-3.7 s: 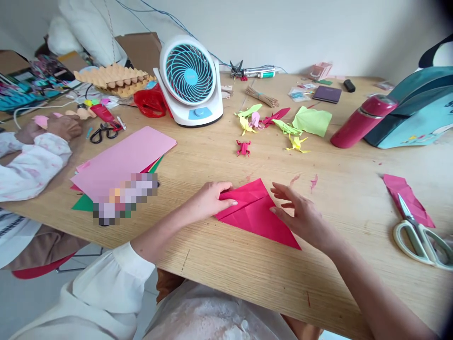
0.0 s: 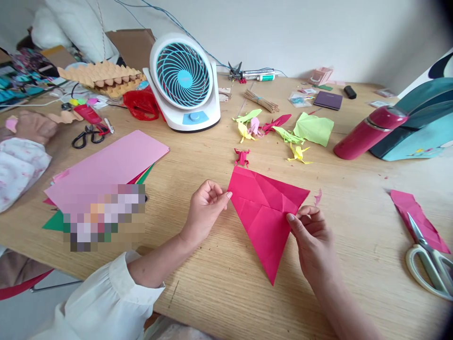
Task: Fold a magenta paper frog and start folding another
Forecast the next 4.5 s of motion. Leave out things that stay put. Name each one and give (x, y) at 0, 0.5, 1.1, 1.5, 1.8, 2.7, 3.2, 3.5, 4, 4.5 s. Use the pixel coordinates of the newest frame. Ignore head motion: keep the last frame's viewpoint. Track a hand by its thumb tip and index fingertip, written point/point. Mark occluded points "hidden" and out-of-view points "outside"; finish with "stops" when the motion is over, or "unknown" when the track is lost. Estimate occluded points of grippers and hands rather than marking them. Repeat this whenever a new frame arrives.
magenta folding paper: (268, 214) (270, 215) (267, 214) (266, 212) (267, 210) (269, 214) (268, 215) (271, 216) (274, 217) (269, 230)
left hand: (232, 193)/(222, 197) (235, 199)/(238, 195) (238, 204)/(239, 194) (237, 203)/(238, 193) (234, 201)/(238, 192) (234, 201)/(236, 194) (232, 199)/(234, 197) (231, 199)/(233, 199) (229, 200)/(234, 200) (231, 200)/(226, 206)
right hand: (290, 215)/(299, 216) (292, 215)/(291, 210) (285, 219)/(288, 208) (288, 219)/(291, 209) (291, 220)/(294, 208) (296, 220)/(300, 212) (297, 220)/(298, 216) (297, 220)/(298, 216) (305, 220)/(306, 221) (302, 229)/(304, 227)

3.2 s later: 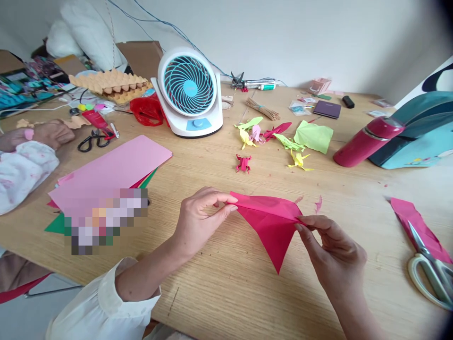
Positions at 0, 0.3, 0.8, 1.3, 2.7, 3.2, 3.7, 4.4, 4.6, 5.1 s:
magenta folding paper: (270, 221) (273, 222) (276, 223) (271, 236) (246, 266) (253, 270) (259, 271) (263, 256) (264, 258) (263, 261)
left hand: (234, 204)/(237, 203) (234, 204)/(236, 204) (232, 205)/(237, 205) (234, 206)/(229, 211) (255, 223)/(259, 222) (257, 254)/(259, 233) (263, 246)/(258, 235) (268, 256)/(262, 237) (270, 263)/(262, 236) (277, 284)/(261, 235)
right hand: (298, 226)/(300, 222) (298, 226)/(300, 223) (307, 227)/(307, 228) (304, 235)/(306, 234) (268, 274)/(261, 252) (270, 276)/(263, 256) (281, 298)/(268, 272) (278, 301)/(267, 277) (287, 314)/(273, 293) (294, 319)/(278, 303)

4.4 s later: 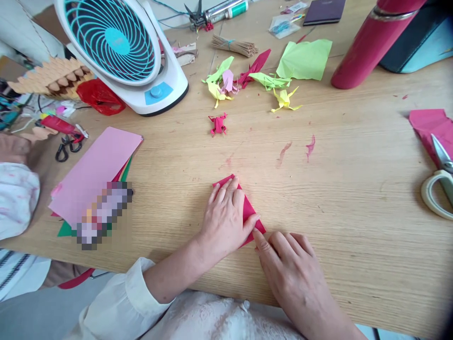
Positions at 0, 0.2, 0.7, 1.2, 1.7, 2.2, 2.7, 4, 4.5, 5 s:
magenta folding paper: (248, 215) (250, 217) (251, 220) (249, 216) (240, 232) (235, 234) (232, 226) (238, 222) (233, 226) (224, 202)
left hand: (254, 214)/(245, 198) (257, 220)/(246, 197) (267, 236)/(245, 196) (273, 227)/(243, 196) (250, 206)/(242, 194) (258, 218)/(243, 166) (238, 179)/(220, 137) (227, 182)/(225, 177) (218, 177)/(219, 184) (192, 158)/(195, 166)
right hand: (265, 251)/(253, 233) (273, 261)/(259, 246) (278, 264)/(262, 254) (274, 253)/(259, 245) (273, 253)/(256, 242) (277, 255)/(256, 242) (274, 252)/(256, 241) (255, 212)/(255, 193) (235, 195)/(237, 210) (252, 191)/(260, 206)

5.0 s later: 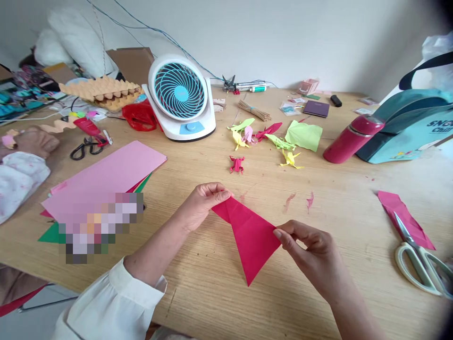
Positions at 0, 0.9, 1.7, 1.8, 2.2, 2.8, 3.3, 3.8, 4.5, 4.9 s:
magenta folding paper: (251, 236) (248, 220) (232, 216) (221, 219) (216, 215) (231, 219) (259, 251) (259, 221) (258, 218) (264, 228)
left hand: (233, 194)/(229, 199) (244, 207)/(246, 201) (237, 198)/(238, 203) (238, 203)/(241, 207) (239, 205)/(239, 211) (230, 188)/(226, 206) (248, 248)/(233, 238) (247, 229)/(248, 200) (263, 231)/(259, 220) (244, 211)/(245, 233)
right hand: (276, 231)/(278, 246) (279, 230)/(278, 238) (233, 270)/(231, 246) (235, 266)/(231, 244) (246, 248)/(241, 238) (255, 243)/(245, 230) (252, 230)/(229, 236) (278, 217)/(284, 198) (276, 219)/(283, 201) (277, 220)/(273, 220)

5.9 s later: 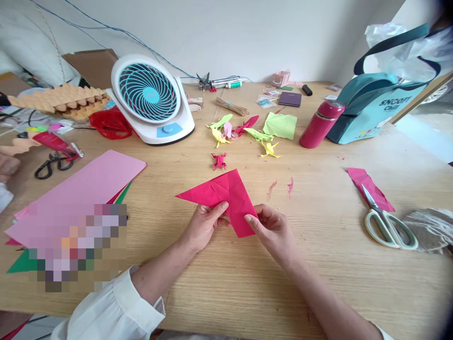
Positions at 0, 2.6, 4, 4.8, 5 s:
magenta folding paper: (228, 196) (206, 185) (203, 183) stops
white-handled scissors: (386, 223) (332, 201) (247, 238) (246, 238) (243, 241)
left hand: (231, 203)/(230, 205) (220, 197)/(218, 198) (212, 189)/(214, 189) (212, 188)/(212, 189) (212, 188)/(210, 189)
right hand: (246, 215)/(246, 219) (330, 210)/(326, 206) (258, 236)/(237, 247) (256, 238)/(236, 252) (254, 239)/(235, 254)

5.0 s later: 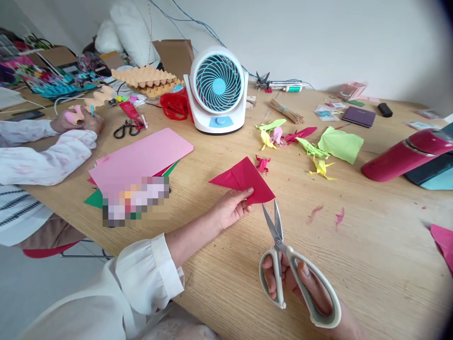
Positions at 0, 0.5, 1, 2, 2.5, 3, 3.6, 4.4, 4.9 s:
magenta folding paper: (246, 179) (245, 181) (248, 185) (253, 189) (252, 182) (241, 191) (251, 192) (247, 212) (260, 257)
white-handled scissors: (287, 260) (289, 259) (291, 258) (295, 255) (294, 254) (295, 253) (311, 236) (330, 235) (308, 249)
left hand: (255, 189)/(252, 189) (253, 190)/(251, 191) (252, 195)/(255, 194) (262, 201)/(260, 200) (249, 180)/(272, 195) (266, 197)/(276, 205) (242, 184)/(247, 176) (251, 202)/(256, 199) (277, 240)/(290, 229)
right hand: (298, 262)/(267, 267) (296, 261)/(267, 267) (301, 260)/(268, 267) (307, 253)/(275, 253) (306, 252)/(278, 263) (305, 251)/(275, 255) (303, 242)/(296, 231) (303, 240)/(307, 229) (287, 256)/(297, 256)

